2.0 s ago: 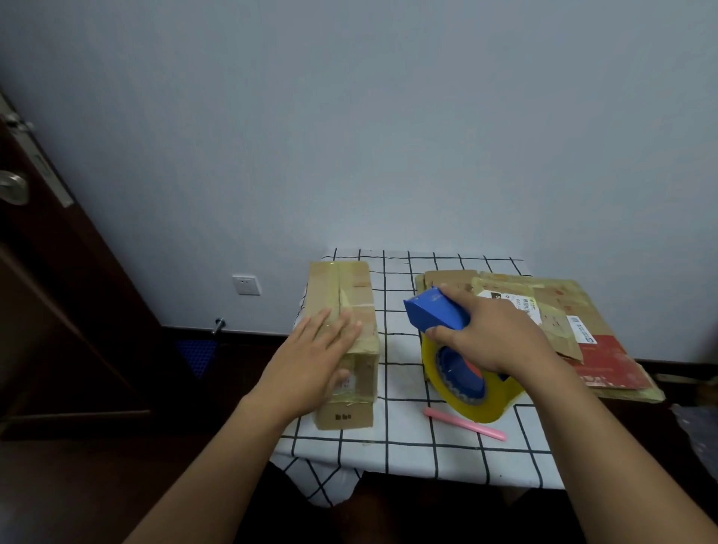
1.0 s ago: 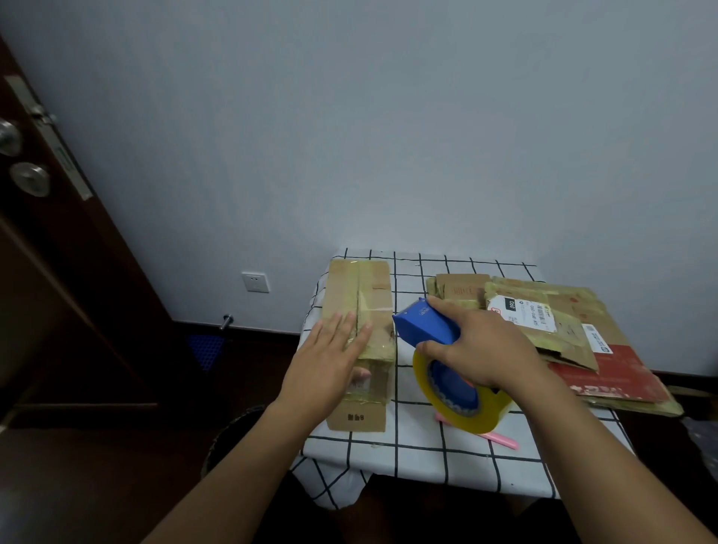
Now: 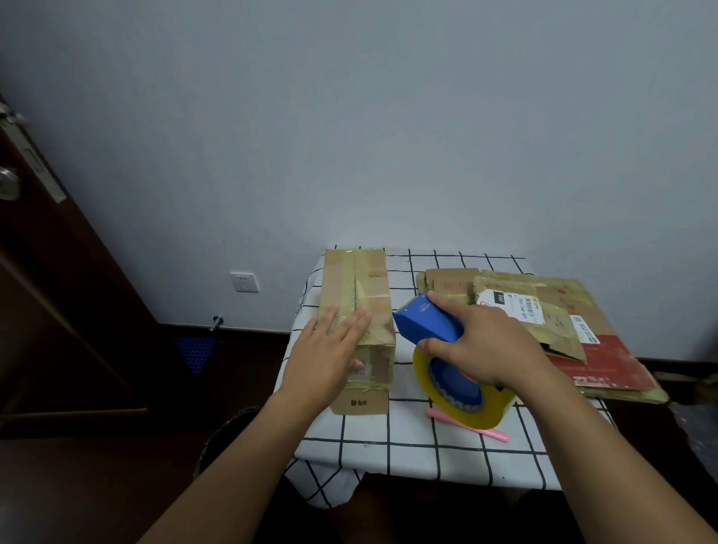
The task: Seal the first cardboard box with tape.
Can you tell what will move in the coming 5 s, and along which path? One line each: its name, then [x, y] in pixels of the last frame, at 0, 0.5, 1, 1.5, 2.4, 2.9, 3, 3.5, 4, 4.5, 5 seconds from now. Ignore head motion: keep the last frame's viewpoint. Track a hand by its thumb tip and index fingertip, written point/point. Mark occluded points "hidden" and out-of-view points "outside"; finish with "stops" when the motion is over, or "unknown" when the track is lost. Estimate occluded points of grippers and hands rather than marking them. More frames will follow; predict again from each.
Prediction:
small brown cardboard box: [358, 319] [360, 323] [357, 327] [357, 327] [357, 327] [357, 327] [357, 327] [357, 327] [355, 331] [359, 329] [347, 340]
blue tape dispenser with yellowish tape roll: [450, 357] [449, 356] [473, 338] [469, 347] [461, 341] [446, 333] [445, 333] [446, 336] [441, 345] [443, 346] [426, 365]
left hand: [367, 355]/[367, 303] [369, 329]/[367, 289] [374, 352]/[384, 315] [391, 297]/[407, 344] [324, 329]/[326, 333] [317, 330]/[317, 343] [317, 332]/[317, 344] [318, 337]/[318, 349] [319, 341]/[316, 357] [357, 376]/[359, 335] [350, 386]/[354, 345]
right hand: [422, 335]/[429, 285] [426, 354]/[424, 288] [454, 334]/[454, 273] [464, 359]/[448, 277] [438, 352]/[405, 293] [422, 342]/[386, 291] [421, 344]/[385, 291] [419, 343]/[384, 293] [416, 352]/[382, 304] [419, 352]/[388, 303] [402, 375]/[374, 316]

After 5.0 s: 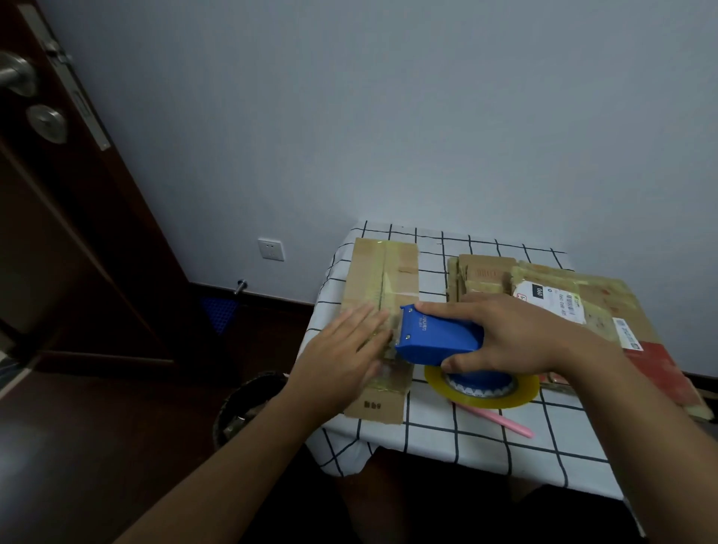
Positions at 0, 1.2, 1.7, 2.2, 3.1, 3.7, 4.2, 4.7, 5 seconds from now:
small brown cardboard box: [379, 317] [377, 319] [366, 316] [364, 313] [360, 313] [362, 313] [358, 316] [360, 324] [362, 325]
blue tape dispenser with yellowish tape roll: [466, 352] [487, 368] [513, 378] [497, 397] [466, 355] [463, 361] [435, 348] [430, 356] [432, 359]
left hand: [379, 363]/[387, 323] [381, 369]/[404, 330] [372, 367]/[397, 331] [376, 359]/[398, 323] [393, 366]/[388, 323] [396, 344]/[380, 322] [393, 352]/[378, 331] [392, 382]/[375, 344] [377, 372]/[371, 350]
right hand: [438, 359]/[414, 296] [461, 378]/[437, 317] [480, 383]/[446, 326] [463, 399]/[438, 363] [449, 333]/[469, 287] [444, 341]/[464, 295] [420, 332]/[450, 293] [416, 342]/[452, 308] [420, 351]/[455, 310]

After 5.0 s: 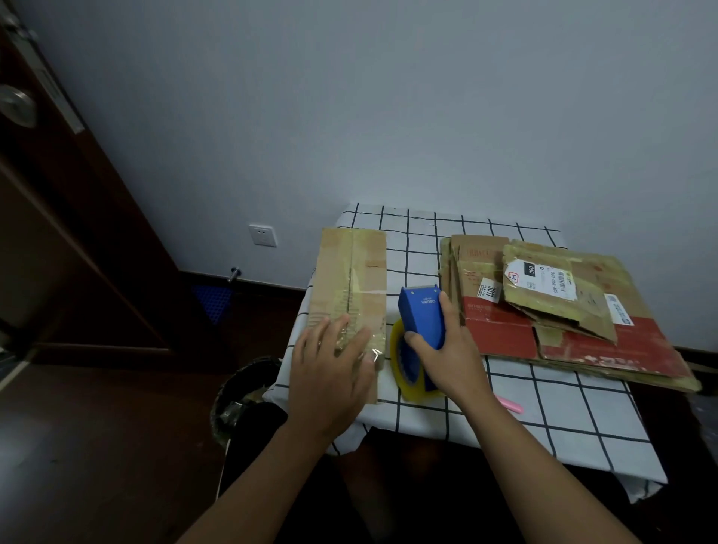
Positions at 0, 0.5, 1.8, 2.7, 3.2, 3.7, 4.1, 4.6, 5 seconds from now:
left hand: [366, 354]/[360, 331] [340, 336]/[322, 315] [364, 343]/[342, 322] [379, 356]/[362, 329] [391, 352]/[362, 333] [380, 353]/[362, 332] [378, 363]/[366, 324] [317, 347]/[317, 326] [318, 349]/[312, 344]
right hand: [409, 332]/[444, 289] [384, 337]/[441, 290] [386, 335]/[439, 287] [387, 334]/[437, 287] [413, 323]/[440, 288] [404, 330]/[437, 287] [387, 335]/[435, 287] stops

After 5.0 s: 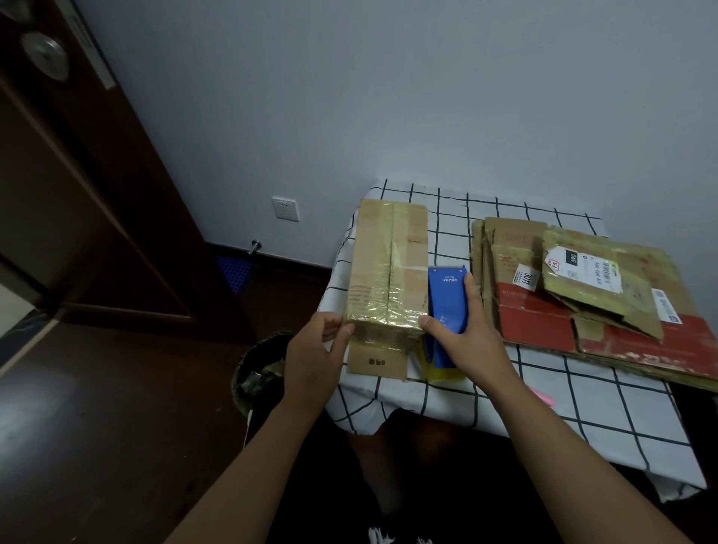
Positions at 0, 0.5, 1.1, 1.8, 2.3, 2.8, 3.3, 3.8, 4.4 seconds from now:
small brown cardboard box: [388, 284] [389, 284] [391, 284] [390, 284] [387, 284] [389, 284] [390, 278] [364, 294] [372, 263]
blue tape dispenser with yellowish tape roll: [447, 320] [447, 321] [447, 320] [447, 320] [443, 319] [450, 320] [484, 311] [479, 315] [509, 304]
left hand: [350, 327]/[344, 321] [339, 342]/[337, 343] [346, 337]/[353, 331] [355, 324]/[352, 311] [357, 320]/[350, 320] [434, 328]/[380, 299] [412, 293]/[363, 225] [373, 318]/[357, 248] [358, 271]/[393, 238]
right hand: [423, 317]/[470, 270] [425, 318]/[471, 271] [424, 316]/[470, 270] [424, 316]/[471, 269] [421, 316]/[468, 269] [431, 308]/[475, 268] [468, 300]/[517, 261] [466, 302]/[513, 267] [496, 291]/[547, 256]

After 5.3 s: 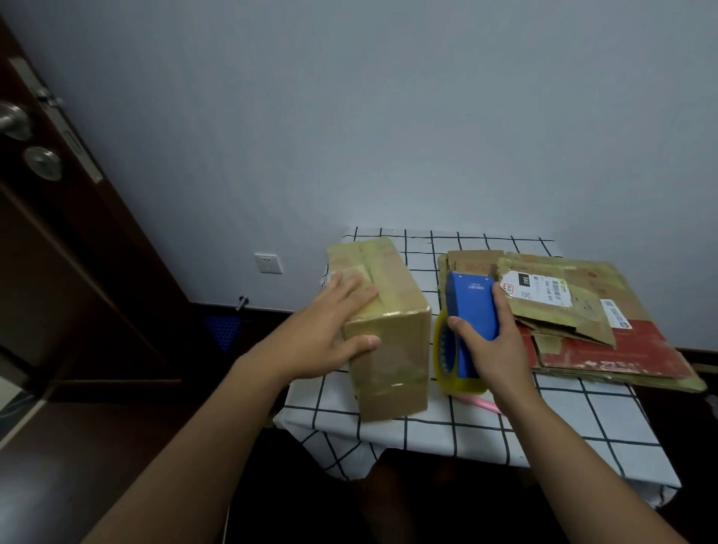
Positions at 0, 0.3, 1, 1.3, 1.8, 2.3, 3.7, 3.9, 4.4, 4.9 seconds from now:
small brown cardboard box: [381, 320] [380, 327] [374, 332] stops
blue tape dispenser with yellowish tape roll: [468, 329] [469, 331] [454, 316] [441, 300] [408, 298] [406, 297] [459, 322] [454, 324] [449, 329] [442, 336]
left hand: [376, 335]/[375, 279] [375, 350]/[375, 301] [370, 363]/[381, 325] [367, 326]/[377, 319] [348, 271]/[370, 296] [346, 291]/[359, 288] [354, 310]/[356, 317] [347, 318]/[353, 326] [342, 337]/[346, 348] [337, 352]/[341, 361]
right hand: [453, 316]/[497, 280] [453, 319]/[499, 281] [443, 311]/[464, 252] [438, 302]/[443, 254] [407, 303]/[400, 262] [401, 292]/[392, 259] [451, 327]/[428, 297] [443, 327]/[421, 300] [431, 334]/[411, 306] [416, 344]/[404, 315]

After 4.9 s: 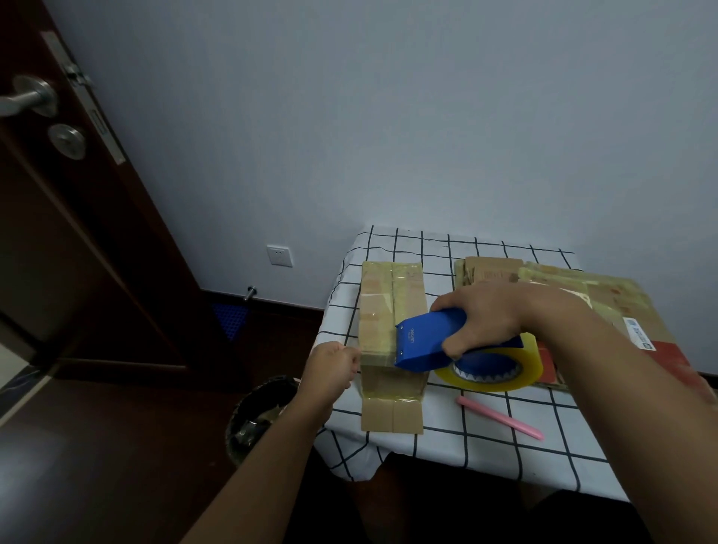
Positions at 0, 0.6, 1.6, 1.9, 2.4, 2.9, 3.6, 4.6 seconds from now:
blue tape dispenser with yellowish tape roll: [467, 347] [466, 349] [467, 357] [507, 361] [508, 366] [508, 367] [522, 369] [524, 337]
left hand: [353, 354]/[357, 364] [350, 353]/[360, 371] [381, 394]/[389, 350] [380, 393]/[392, 351] [389, 401]/[404, 355] [374, 410]/[405, 361] [376, 406]/[407, 360] [408, 386]/[424, 340]
right hand: [440, 354]/[426, 322] [440, 352]/[426, 323] [444, 362]/[421, 304] [483, 367]/[453, 315] [487, 372]/[456, 322] [483, 371]/[443, 335] [501, 373]/[463, 327] [496, 328]/[485, 283]

